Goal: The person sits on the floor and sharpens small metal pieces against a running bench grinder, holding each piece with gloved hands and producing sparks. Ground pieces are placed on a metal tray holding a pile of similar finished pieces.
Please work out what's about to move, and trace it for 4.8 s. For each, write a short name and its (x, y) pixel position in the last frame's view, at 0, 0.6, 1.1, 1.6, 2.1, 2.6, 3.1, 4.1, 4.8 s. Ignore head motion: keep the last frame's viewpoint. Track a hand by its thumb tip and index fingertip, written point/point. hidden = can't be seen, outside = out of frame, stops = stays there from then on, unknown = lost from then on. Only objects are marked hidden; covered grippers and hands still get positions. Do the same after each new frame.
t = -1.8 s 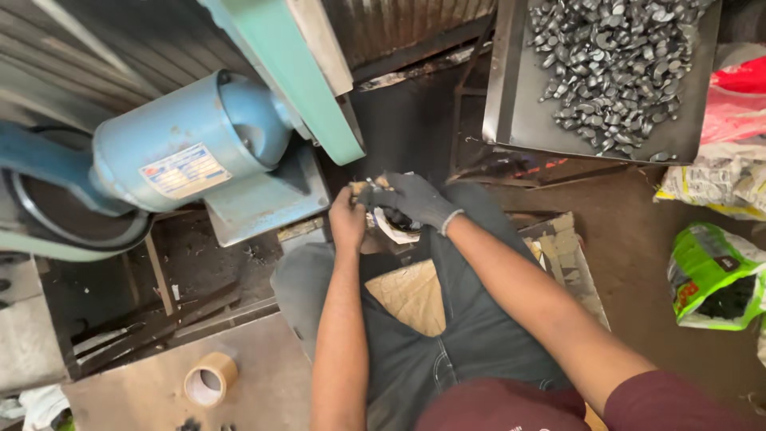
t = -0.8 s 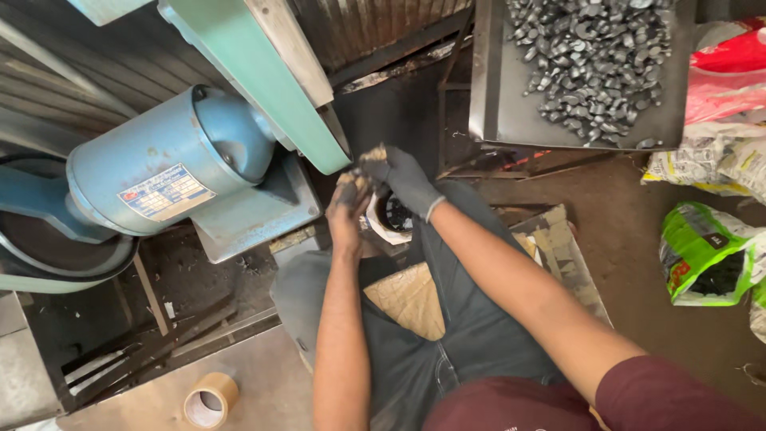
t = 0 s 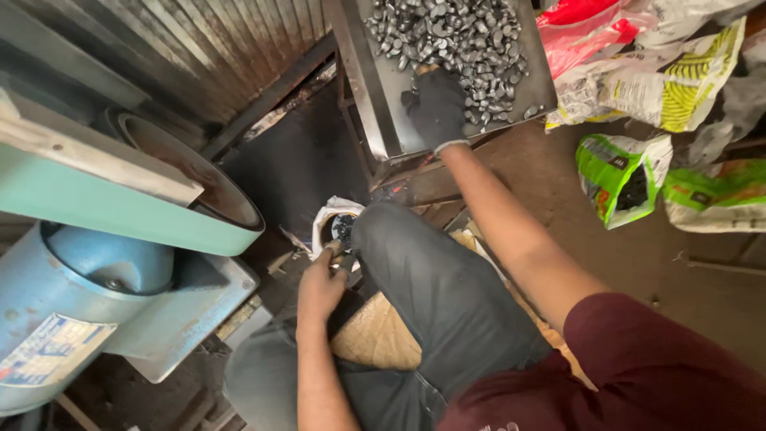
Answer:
small metal piece: hidden hidden (303, 259) (271, 239) (289, 245) (277, 226) (302, 246) (283, 240) (289, 241)
left hand: (341, 269)/(333, 246) (337, 263)/(332, 240) (300, 273)/(273, 244) (268, 266)/(270, 247) (295, 271)/(288, 261) (275, 262)/(279, 235) (293, 264)/(282, 251) (286, 269)/(277, 258) (281, 263)/(278, 249)
right hand: (403, 90)/(421, 78) (406, 120)/(402, 97) (321, 273)/(315, 260) (272, 252)/(279, 250) (301, 260)/(296, 237) (285, 216)/(281, 221) (308, 259)/(296, 239) (287, 255)/(283, 242) (293, 250)/(283, 231)

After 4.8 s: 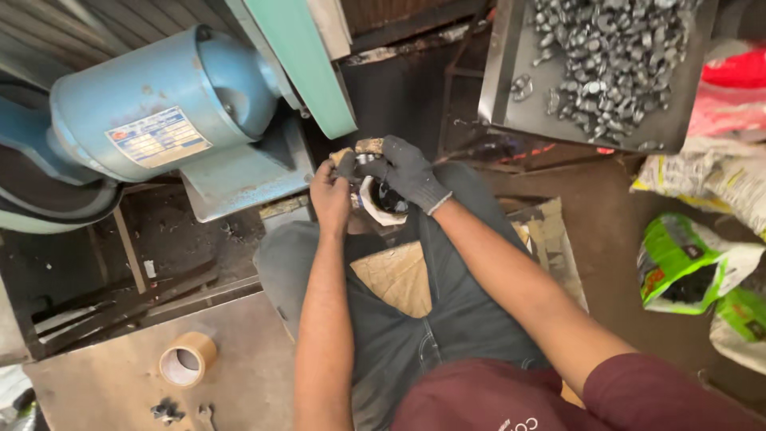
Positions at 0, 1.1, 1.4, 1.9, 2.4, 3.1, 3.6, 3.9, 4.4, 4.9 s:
small metal piece: hidden hidden hidden (375, 178) (350, 150) (356, 148) (373, 166) (359, 147) (367, 157) (357, 154)
left hand: (345, 174)/(348, 161) (392, 207)/(391, 188) (389, 193)/(394, 167) (364, 189)/(353, 159) (336, 169)/(346, 161) (350, 174)/(357, 158) (356, 182)/(361, 180) (346, 164)/(352, 155) (355, 180)/(354, 160) (343, 180)/(341, 162)
right hand: (365, 165)/(364, 144) (514, 96)/(535, 81) (499, 100)/(506, 89) (386, 196)/(383, 193) (350, 162)/(359, 174) (356, 160)/(356, 154) (373, 177)/(368, 158) (371, 144)/(363, 143) (374, 161)/(371, 145) (362, 161)/(363, 154)

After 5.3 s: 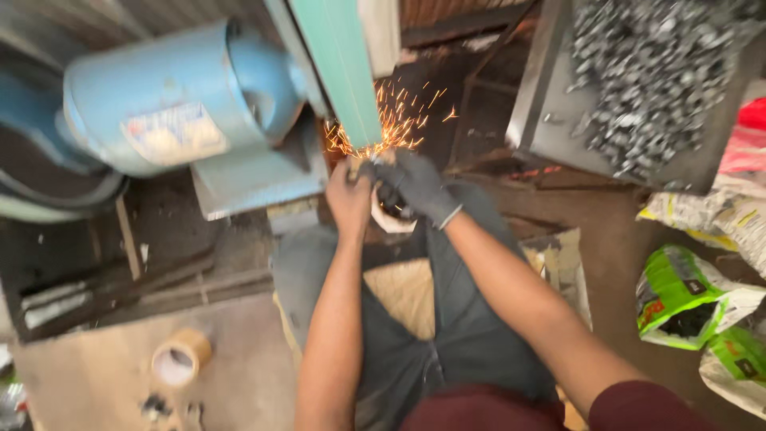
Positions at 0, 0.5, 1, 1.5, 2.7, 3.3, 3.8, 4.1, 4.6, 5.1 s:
small metal piece: hidden hidden hidden hidden (376, 173) (374, 152) (382, 156) (378, 163) (378, 145) (385, 172)
left hand: (363, 168)/(358, 162) (363, 178)/(370, 164) (370, 170)/(373, 163) (355, 177)/(367, 165) (364, 194)/(353, 170) (352, 175)/(366, 153) (371, 179)/(372, 158) (369, 182)/(365, 173) (357, 169)/(369, 152) (370, 185)/(365, 172)
right hand: (379, 166)/(381, 163) (392, 169)/(399, 154) (394, 158)/(394, 152) (404, 148)/(402, 137) (388, 203)/(386, 205) (370, 162)/(374, 162) (377, 157)/(374, 160) (383, 177)/(390, 166) (390, 138)/(382, 143) (387, 188)/(398, 175)

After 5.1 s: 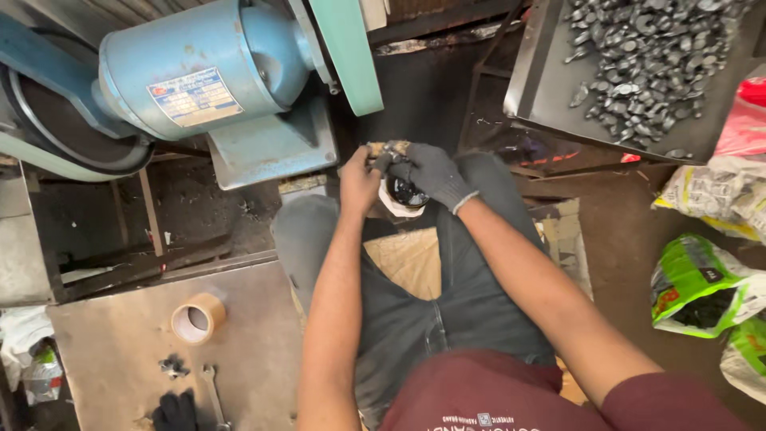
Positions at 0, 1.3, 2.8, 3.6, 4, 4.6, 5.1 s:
small metal piece: (391, 151) (384, 122) hidden hidden hidden hidden hidden
small metal piece: hidden hidden (394, 166) (378, 129) (390, 149) (387, 130) (380, 130)
left hand: (376, 164)/(372, 151) (371, 146)/(382, 133) (381, 164)/(378, 146) (370, 143)/(376, 135) (372, 161)/(373, 157) (378, 157)/(373, 138) (362, 156)/(359, 137)
right hand: (393, 165)/(403, 153) (397, 116)/(393, 110) (400, 179)/(400, 181) (372, 140)/(378, 135) (397, 150)/(389, 137) (399, 136)/(392, 121) (383, 140)/(382, 134)

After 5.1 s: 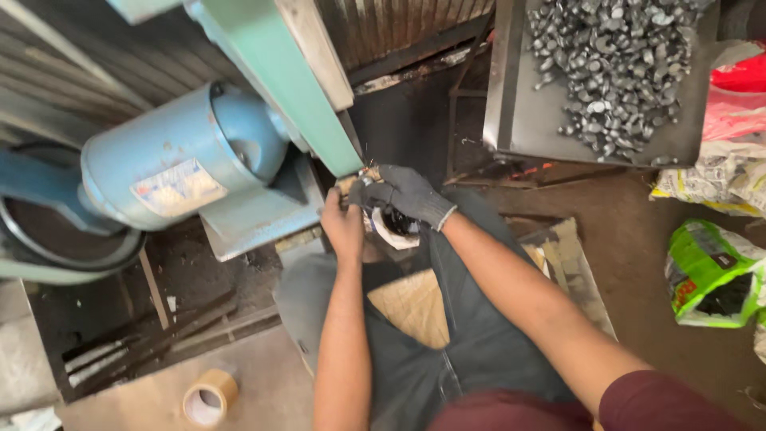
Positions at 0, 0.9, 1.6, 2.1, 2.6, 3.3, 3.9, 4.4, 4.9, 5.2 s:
small metal piece: hidden hidden hidden hidden (404, 208) (372, 213) (370, 179) (369, 184) (374, 190) (370, 193)
left hand: (351, 203)/(346, 186) (358, 195)/(367, 180) (427, 266)/(429, 231) (422, 239)/(421, 210) (382, 215)/(376, 188) (370, 222)/(350, 191) (355, 205)/(360, 189) (364, 214)/(365, 191) (363, 212)/(361, 201) (359, 204)/(357, 199)
right hand: (369, 188)/(367, 181) (380, 161)/(375, 159) (546, 120)/(568, 107) (529, 106)/(537, 98) (402, 223)/(410, 212) (386, 233)/(384, 216) (365, 181)/(368, 189) (377, 201)/(382, 195) (379, 206)/(381, 183) (381, 191)/(374, 180)

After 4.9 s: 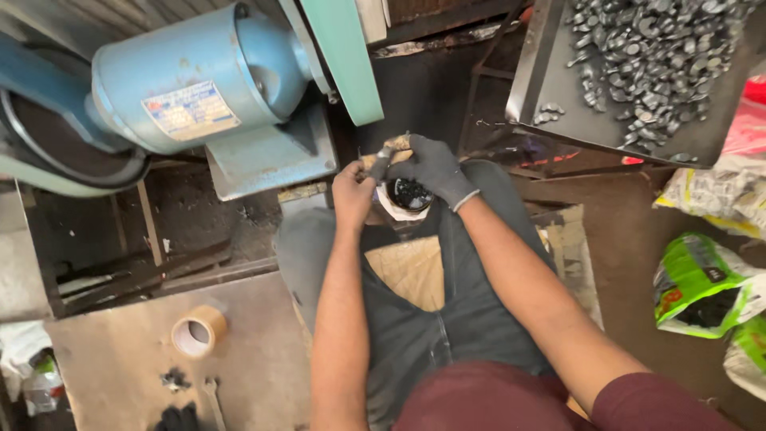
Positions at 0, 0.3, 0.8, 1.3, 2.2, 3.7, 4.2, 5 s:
small metal piece: (387, 152) (382, 154) (383, 126) (386, 153) (381, 152) hidden hidden hidden
left hand: (372, 174)/(371, 162) (368, 165)/(367, 161) (365, 152)/(379, 142) (366, 167)/(365, 153) (369, 166)/(376, 153) (402, 157)/(401, 144) (399, 167)/(399, 146) (361, 192)/(361, 154)
right hand: (390, 169)/(395, 145) (395, 152)/(389, 140) (403, 128)/(394, 121) (389, 163)/(392, 157) (395, 148)/(396, 136) (415, 169)/(414, 153) (408, 180)/(411, 167) (390, 189)/(398, 183)

